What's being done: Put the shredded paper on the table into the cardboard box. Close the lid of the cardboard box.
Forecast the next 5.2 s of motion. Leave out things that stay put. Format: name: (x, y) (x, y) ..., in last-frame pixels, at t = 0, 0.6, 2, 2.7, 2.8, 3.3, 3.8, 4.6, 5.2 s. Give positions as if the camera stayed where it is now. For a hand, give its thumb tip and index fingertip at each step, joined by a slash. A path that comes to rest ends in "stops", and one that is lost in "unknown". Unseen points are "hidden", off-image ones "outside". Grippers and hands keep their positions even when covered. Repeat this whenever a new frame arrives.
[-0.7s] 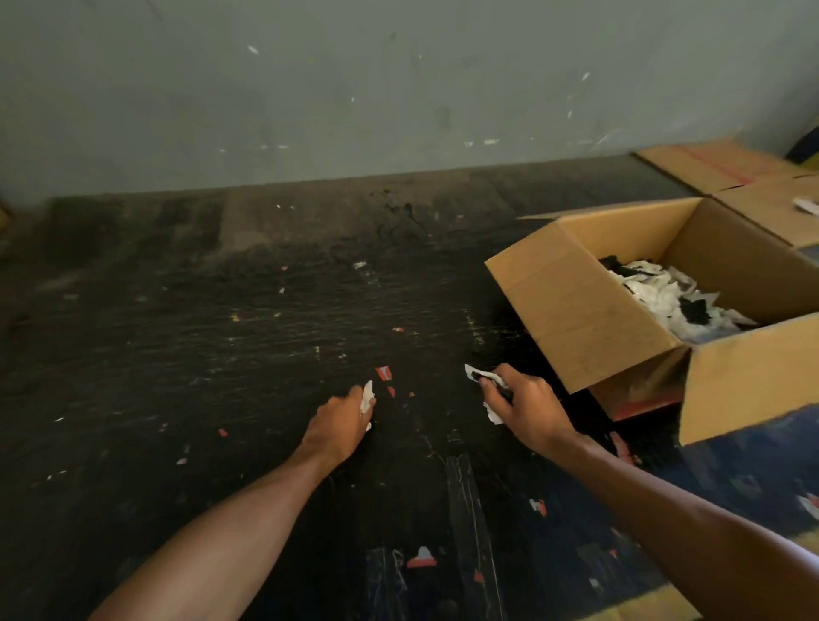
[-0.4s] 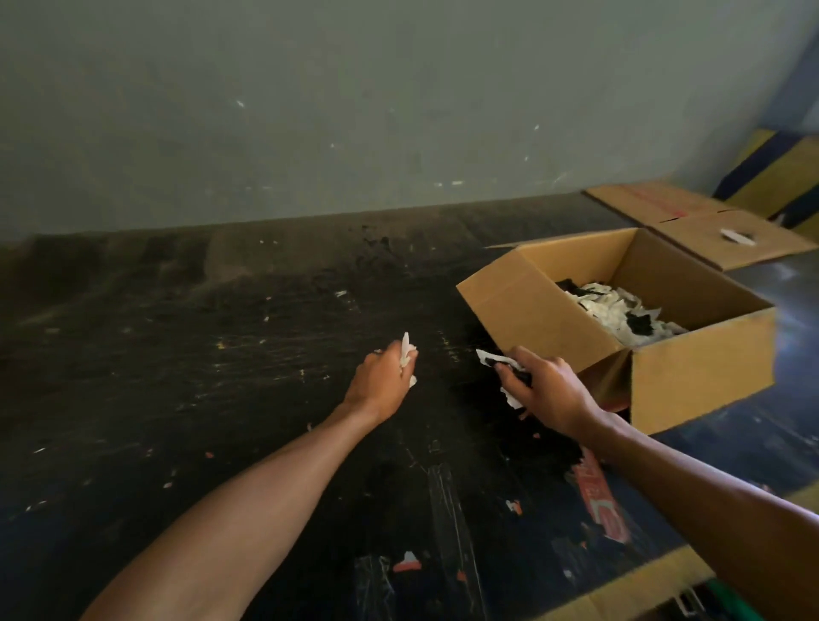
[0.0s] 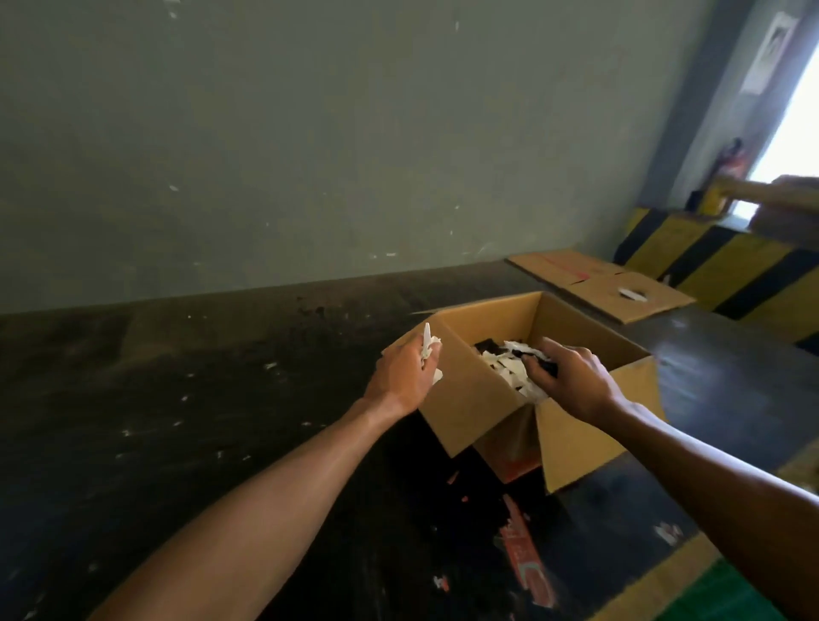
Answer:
brown cardboard box: (527, 388) (527, 388) (527, 388) (527, 388) (536, 385) (568, 383) stops
handful of white shredded paper: (429, 351) (511, 321) hidden hidden hidden hidden hidden hidden hidden
handful of black and white shredded paper: (531, 357) (561, 315) hidden hidden hidden hidden hidden hidden hidden
left hand: (437, 341)/(431, 347) (522, 313)/(499, 307) (521, 370)/(494, 369) (526, 387)/(481, 385) (513, 397)/(469, 437) (540, 390)/(518, 403) (569, 362)/(525, 360) (581, 395)/(548, 391) (570, 367)/(550, 385)
right hand: (524, 362)/(542, 373) (561, 318)/(560, 319) (536, 367)/(516, 356) (643, 354)/(641, 361) (642, 357)/(634, 370) (693, 306)/(689, 296) (644, 376)/(616, 354) (663, 389)/(661, 349) (676, 386)/(656, 353)

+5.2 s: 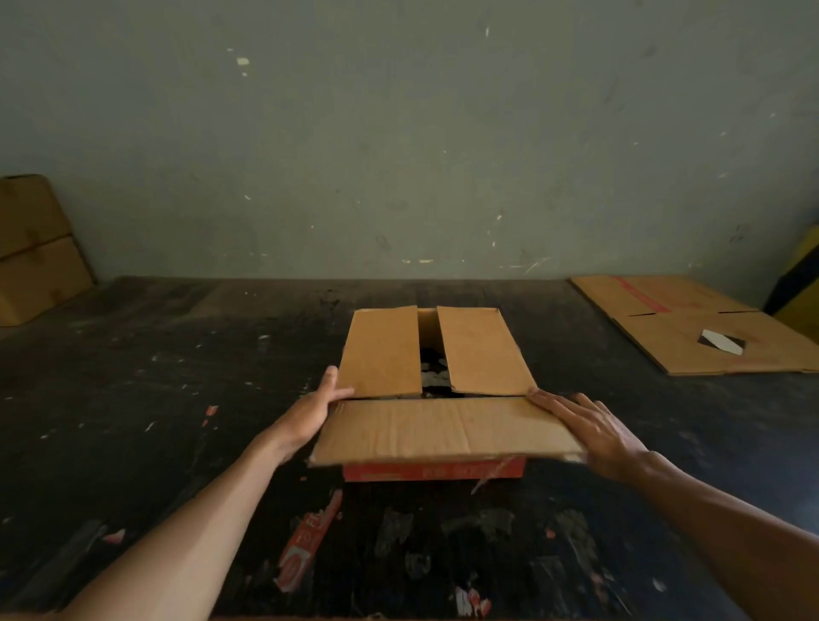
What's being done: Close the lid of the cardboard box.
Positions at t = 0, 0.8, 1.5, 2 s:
left hand: (336, 367)/(358, 388) (372, 349)/(342, 333) (382, 344)/(358, 334) (384, 344)/(357, 335)
right hand: (548, 439)/(529, 391) (509, 367)/(507, 352) (485, 301)/(495, 318) (491, 272)/(495, 267)

